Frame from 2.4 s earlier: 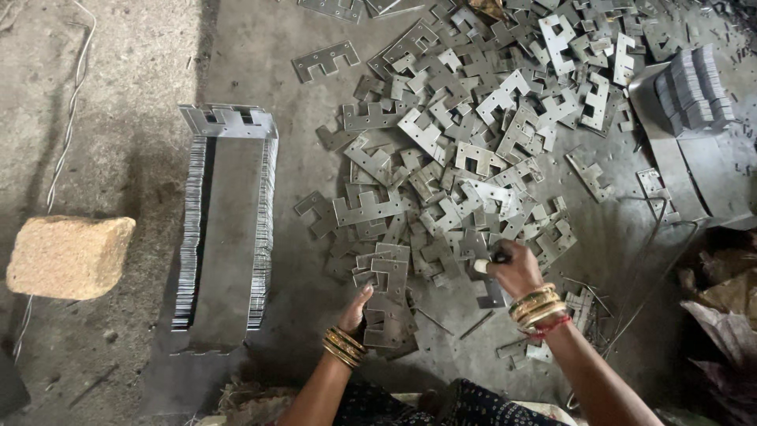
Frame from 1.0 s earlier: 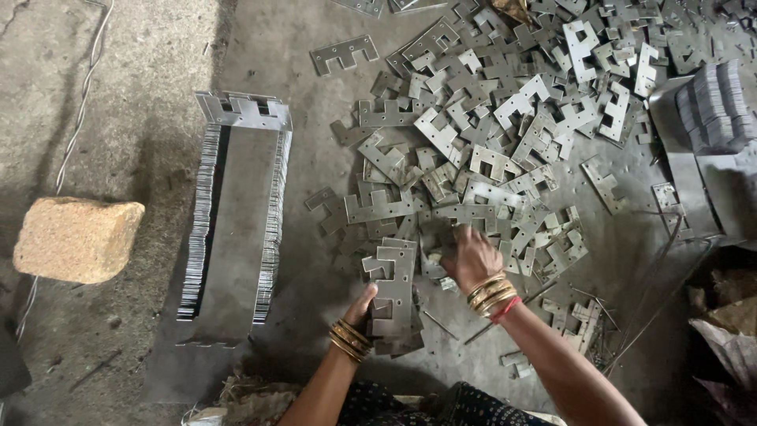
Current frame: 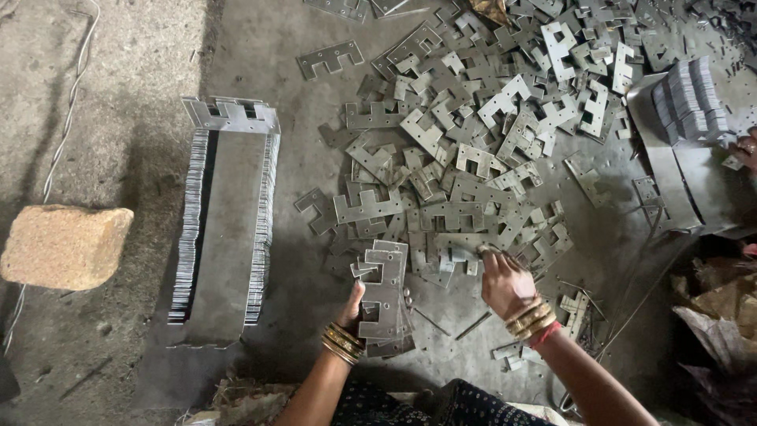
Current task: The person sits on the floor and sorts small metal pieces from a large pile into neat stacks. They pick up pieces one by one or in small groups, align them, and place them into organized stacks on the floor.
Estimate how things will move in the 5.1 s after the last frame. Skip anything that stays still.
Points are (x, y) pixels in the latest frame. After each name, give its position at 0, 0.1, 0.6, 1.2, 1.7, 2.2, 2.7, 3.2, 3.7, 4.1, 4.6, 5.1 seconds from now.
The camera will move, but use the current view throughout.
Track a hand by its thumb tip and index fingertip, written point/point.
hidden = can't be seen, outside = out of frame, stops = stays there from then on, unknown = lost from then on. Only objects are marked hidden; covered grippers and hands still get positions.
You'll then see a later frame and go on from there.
stack of notched metal plates: (384, 296) (385, 299) (385, 308) (380, 307) (384, 308) (388, 309) (396, 298) (375, 240) (253, 197) (235, 218) (237, 213) (240, 208)
notched metal hinge plate: (497, 256) (484, 260) (424, 296) (424, 296) (424, 296) (424, 296) (424, 296) (424, 296) hidden hidden hidden hidden
notched metal hinge plate: (483, 195) (483, 195) (482, 194) (465, 234) (447, 268) (466, 265) (415, 256) hidden hidden hidden hidden hidden
left hand: (359, 281)/(389, 283) (363, 281)/(391, 282) (363, 290)/(387, 288) (367, 288)/(387, 295) (371, 293)/(386, 296) (373, 288)/(388, 291) (367, 280)/(405, 281) (362, 268)/(370, 248) (233, 243)/(219, 197) (225, 217)/(197, 191) (112, 192)/(160, 174) (178, 187)/(184, 190)
right hand: (489, 267)/(483, 251) (483, 271)/(475, 257) (466, 232)/(458, 203) (460, 258)/(476, 226) (446, 289)/(442, 252) (473, 283)/(457, 265) (432, 272)/(414, 245) (391, 264)/(405, 199) (233, 237)/(248, 160) (242, 242)/(237, 187) (208, 248)/(210, 173) (216, 238)/(209, 173)

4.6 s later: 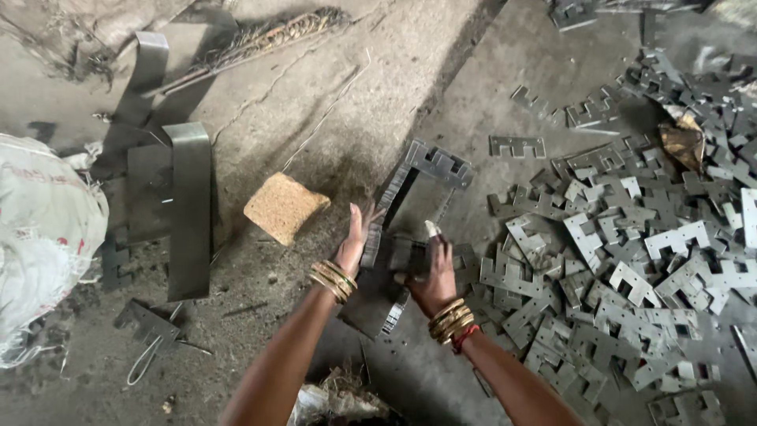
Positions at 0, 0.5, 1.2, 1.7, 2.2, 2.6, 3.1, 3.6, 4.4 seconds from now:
stack of notched metal plates: (408, 257) (409, 252) (434, 208) (441, 180) (457, 174) (456, 157) (471, 171) stops
stack of notched metal plates: hidden hidden hidden hidden hidden hidden hidden (546, 335) (528, 356)
left hand: (352, 209)/(373, 206) (384, 221)/(381, 223) (359, 380)/(363, 334) (403, 206)/(385, 173) (432, 148)/(424, 146) (470, 131)/(449, 109) (543, 354)/(526, 326) (568, 363)/(554, 310) (532, 335)/(534, 343)
right hand: (394, 278)/(429, 223) (402, 273)/(426, 222) (407, 234)/(433, 191) (446, 210)/(501, 177) (447, 201)/(489, 168) (610, 322)/(623, 289) outside outside outside

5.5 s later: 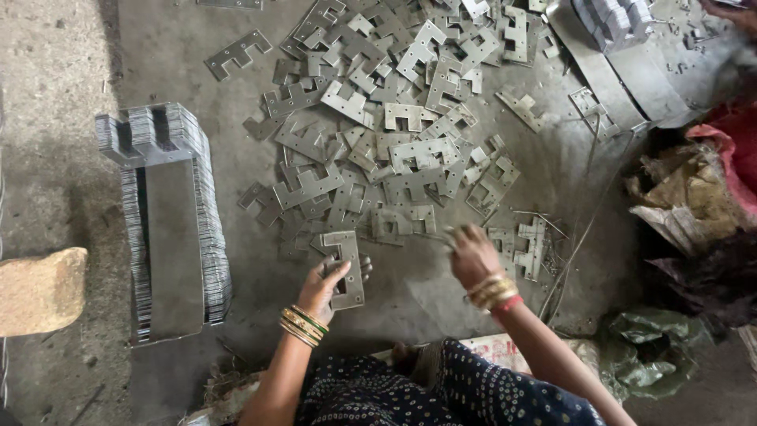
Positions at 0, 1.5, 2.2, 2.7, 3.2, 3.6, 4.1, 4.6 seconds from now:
stack of notched metal plates: (344, 270) (375, 286) (364, 274) (367, 260) stops
notched metal hinge plate: (450, 124) (450, 124) (447, 129) (458, 145) hidden hidden hidden hidden
notched metal hinge plate: hidden hidden (431, 172) (431, 172) (436, 168) (424, 189) hidden hidden
left hand: (347, 265)/(349, 260) (362, 266)/(369, 261) (363, 260)/(364, 256) (360, 247)/(371, 243) (352, 243)/(379, 245) (352, 242)/(375, 243) (352, 244)/(378, 249) (347, 239)/(380, 247)
right hand: (452, 248)/(451, 232) (430, 187)/(406, 163) (466, 159)/(443, 134) (484, 154)/(476, 146) (443, 180)/(428, 159) (434, 212)/(425, 187) (463, 206)/(448, 183) (499, 185)/(522, 176)

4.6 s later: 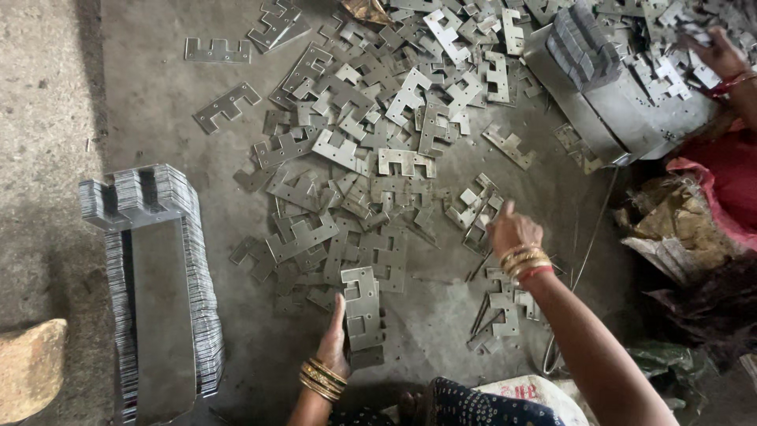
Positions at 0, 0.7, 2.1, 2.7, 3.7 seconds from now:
stack of notched metal plates: (363, 315) (374, 311) (355, 338) (343, 336) (342, 330)
notched metal hinge plate: (486, 222) (459, 259) hidden hidden hidden
notched metal hinge plate: (406, 162) (406, 162) (399, 164) (419, 237) (402, 273)
left hand: (336, 293)/(371, 297) (351, 299)/(371, 295) (314, 316)/(356, 315) (308, 313)/(353, 315) (312, 312)/(340, 304)
right hand: (483, 223)/(505, 212) (456, 252)/(451, 237) (418, 180)/(398, 150) (430, 243)/(422, 225) (413, 284)/(406, 262)

